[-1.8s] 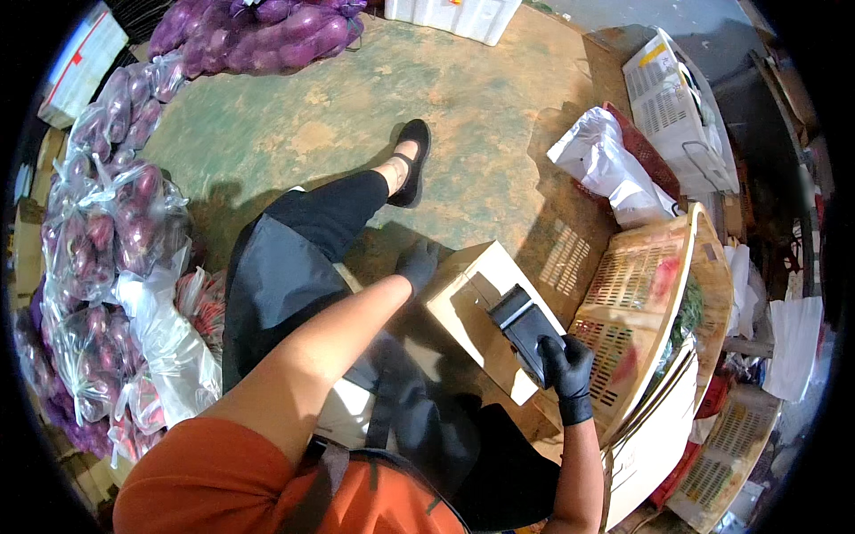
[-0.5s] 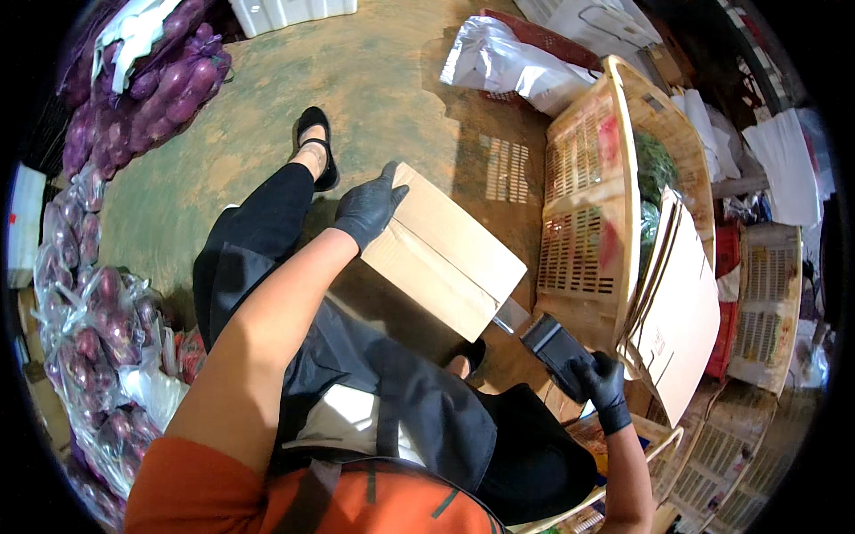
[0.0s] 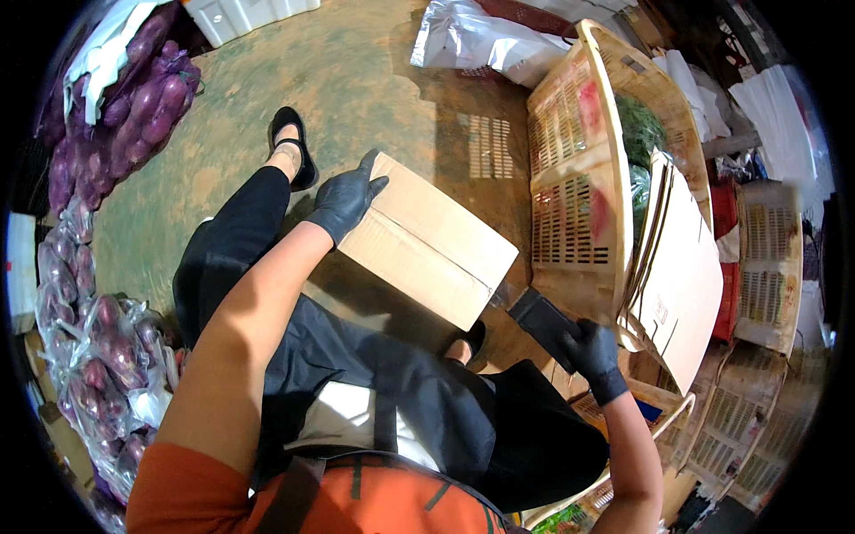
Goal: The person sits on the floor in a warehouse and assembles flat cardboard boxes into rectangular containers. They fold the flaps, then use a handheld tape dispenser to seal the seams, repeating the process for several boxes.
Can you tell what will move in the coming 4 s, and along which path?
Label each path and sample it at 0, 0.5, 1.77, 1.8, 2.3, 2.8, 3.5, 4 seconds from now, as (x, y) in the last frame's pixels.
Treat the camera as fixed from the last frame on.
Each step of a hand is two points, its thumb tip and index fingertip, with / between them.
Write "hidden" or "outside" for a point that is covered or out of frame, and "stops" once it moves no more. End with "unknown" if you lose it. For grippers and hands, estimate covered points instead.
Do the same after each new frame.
black handheld tape dispenser: (545, 324) (482, 275) (458, 264) (457, 265) (509, 286) (537, 284) (516, 286) (496, 289)
brown cardboard box: (427, 246) (381, 218) (351, 212) (351, 212) (361, 208) (341, 135) (360, 41) (360, 41)
brown cardboard box: (677, 271) (677, 271) (677, 271) (677, 271) (677, 271) (677, 271) (693, 286) (742, 299)
left hand: (381, 181)/(369, 151) (345, 160)/(336, 132) (449, 267)/(467, 223) (449, 267)/(468, 223) (456, 273)/(471, 243) (395, 144)/(399, 113) (641, 321)/(665, 298) (717, 276)/(730, 269)
right hand: (561, 333)/(572, 334) (498, 281)/(512, 281) (470, 263)/(491, 269) (472, 260)/(491, 267) (515, 291)/(539, 297) (550, 295)/(565, 304) (515, 316)/(529, 279) (530, 310)/(535, 279)

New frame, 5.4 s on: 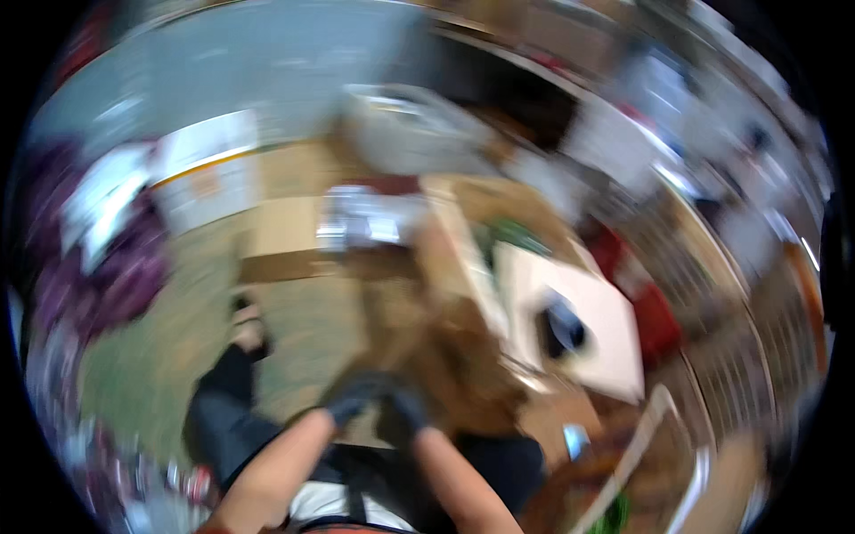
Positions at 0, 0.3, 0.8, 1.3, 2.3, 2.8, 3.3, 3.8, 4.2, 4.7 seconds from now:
brown cardboard box: (434, 360) hidden hidden hidden (350, 400) (333, 374) (337, 384) (333, 380) (325, 390) (322, 386)
left hand: (363, 379)/(372, 374) (358, 367)/(355, 363) (303, 349)/(292, 335) (276, 349)/(268, 338) (303, 418)/(283, 418) (271, 365)/(271, 368) (326, 409)/(305, 410) (315, 394)/(306, 382) (344, 428)/(340, 412) (285, 380)/(266, 354)
right hand: (346, 376)/(341, 368) (379, 380)/(378, 368) (355, 334)/(352, 322) (335, 345)/(336, 335) (402, 358)/(411, 354) (399, 367)/(406, 364) (369, 406)/(391, 393) (374, 372)/(385, 367) (355, 372)/(351, 343) (358, 391)/(354, 375)

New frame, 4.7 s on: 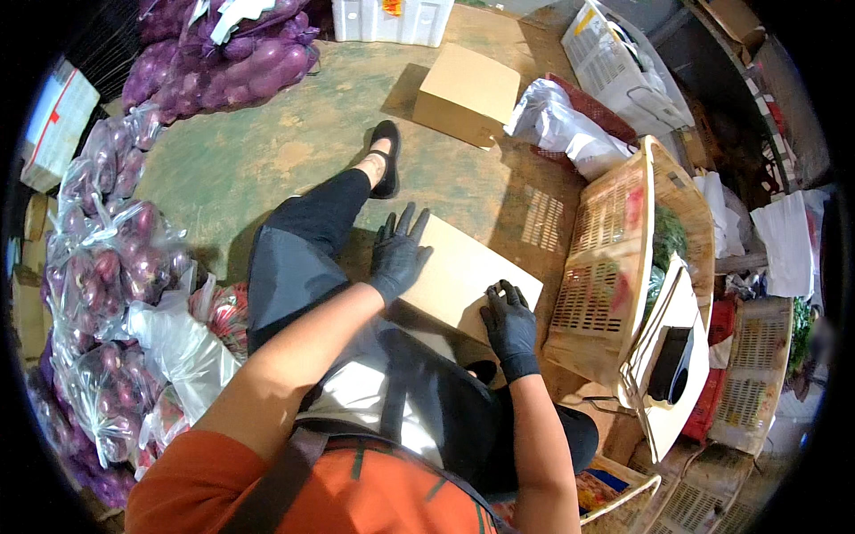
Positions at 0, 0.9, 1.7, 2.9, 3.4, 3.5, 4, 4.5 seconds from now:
black handheld tape dispenser: (671, 364) (665, 300) (517, 284) (468, 265) (472, 269) (468, 267) (534, 315) (536, 326)
brown cardboard box: (458, 278) (477, 287) (478, 290) (470, 297) (475, 298) (473, 296) (480, 293) (475, 289)
left hand: (427, 249)/(426, 211) (445, 248)/(450, 214) (471, 229)/(453, 246) (422, 238)/(422, 245) (412, 239)/(409, 244) (429, 230)/(430, 225) (449, 238)/(442, 232) (451, 224)/(444, 214)
right hand: (493, 308)/(500, 289) (667, 326)/(671, 323) (551, 271)/(540, 289) (488, 269)/(502, 274) (493, 273)/(505, 278) (493, 271)/(505, 275) (555, 318)/(563, 318) (559, 329)/(566, 331)

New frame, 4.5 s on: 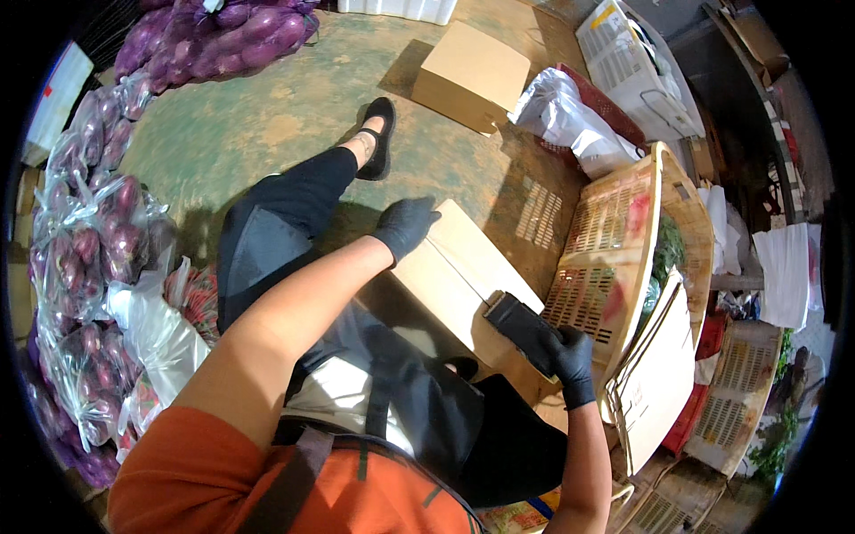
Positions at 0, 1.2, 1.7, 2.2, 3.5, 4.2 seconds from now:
black handheld tape dispenser: (524, 330) (492, 368) (453, 351) (440, 332) hidden (691, 343)
brown cardboard box: (462, 283) (415, 280) (391, 249) (369, 247) (566, 94) (566, 94)
brown cardboard box: (655, 374) (655, 374) (655, 374) (655, 374) (660, 384) (759, 195)
left hand: (442, 214)/(435, 203) (452, 225)/(453, 178) (442, 211)/(452, 178) (483, 308)/(509, 284) (605, 391)/(633, 377) (701, 178)/(697, 154)
right hand: (547, 335)/(554, 336) (509, 374)/(515, 380) (467, 340)/(471, 336) (449, 326)/(458, 315) (497, 343)/(494, 320) (678, 366)/(697, 371)

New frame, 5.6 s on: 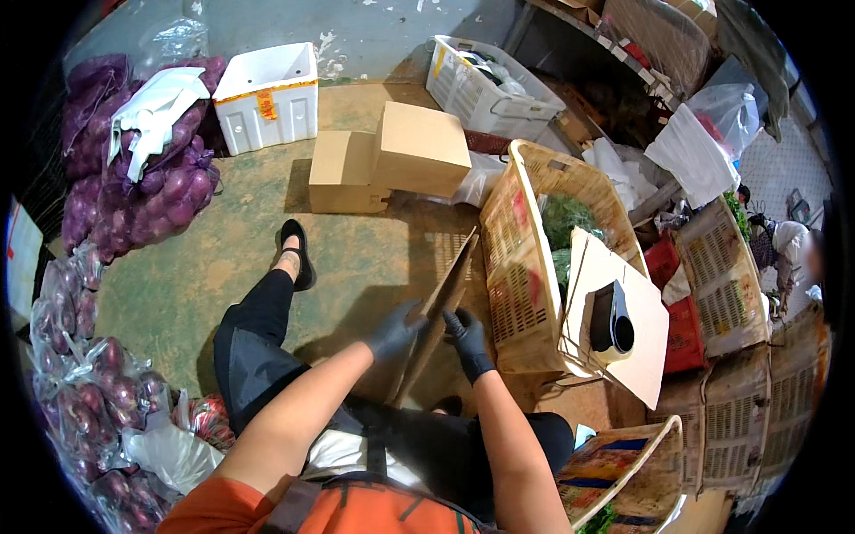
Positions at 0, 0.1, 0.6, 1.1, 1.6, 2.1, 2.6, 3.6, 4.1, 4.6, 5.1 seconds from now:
black handheld tape dispenser: (611, 320) (611, 320) (611, 320) (611, 320) (611, 320) (611, 320) (611, 320) (611, 320) (611, 320) (613, 319) (488, 282)
brown cardboard box: (434, 318) (436, 316) (417, 319) (408, 320) (414, 322) (411, 317) (408, 322) (416, 329) (413, 327) (410, 326) (405, 328)
left hand: (425, 318)/(418, 303) (410, 308)/(408, 301) (349, 270)/(355, 266) (343, 304)/(327, 306) (397, 339)/(373, 324) (395, 360)/(378, 336) (402, 360)/(406, 340) (372, 306)/(368, 279) (366, 301)/(366, 277) stops
right hand: (445, 314)/(451, 312) (458, 318)/(467, 314) (492, 335)/(506, 323) (472, 350)/(477, 346) (444, 350)/(448, 351) (441, 353)/(451, 348) (449, 294)/(459, 275) (493, 315)/(485, 317) (482, 314)/(494, 308) (604, 338)/(632, 331) (514, 294)/(511, 300)

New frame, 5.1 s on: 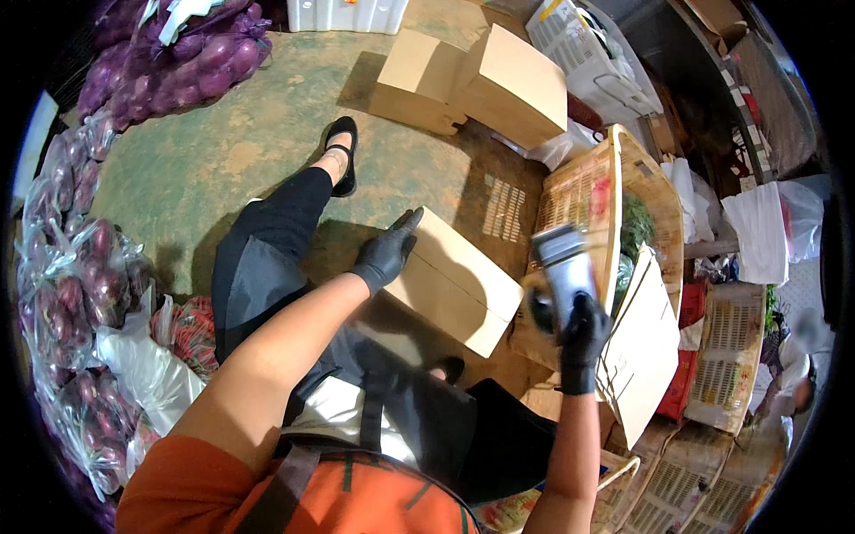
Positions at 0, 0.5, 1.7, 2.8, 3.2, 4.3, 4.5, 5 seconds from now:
black handheld tape dispenser: (562, 276) (493, 283) (471, 273) (462, 270) (447, 257) (524, 380) (490, 352) (480, 336)
brown cardboard box: (448, 283) (442, 285) (441, 291) (444, 293) (435, 292) (427, 268) (425, 268) (434, 277)
left hand: (411, 239)/(418, 213) (418, 233)/(423, 207) (374, 218)/(366, 216) (427, 221)/(428, 229) (413, 212)/(416, 216) (395, 196)/(382, 189) (391, 196)/(379, 184) (396, 206)/(383, 174)
right hand: (582, 300)/(575, 303) (519, 282)/(513, 294) (489, 278)/(487, 284) (484, 275)/(484, 281) (470, 260)/(471, 267) (538, 385)/(545, 393) (501, 347)/(511, 359) (483, 319)/(492, 322)

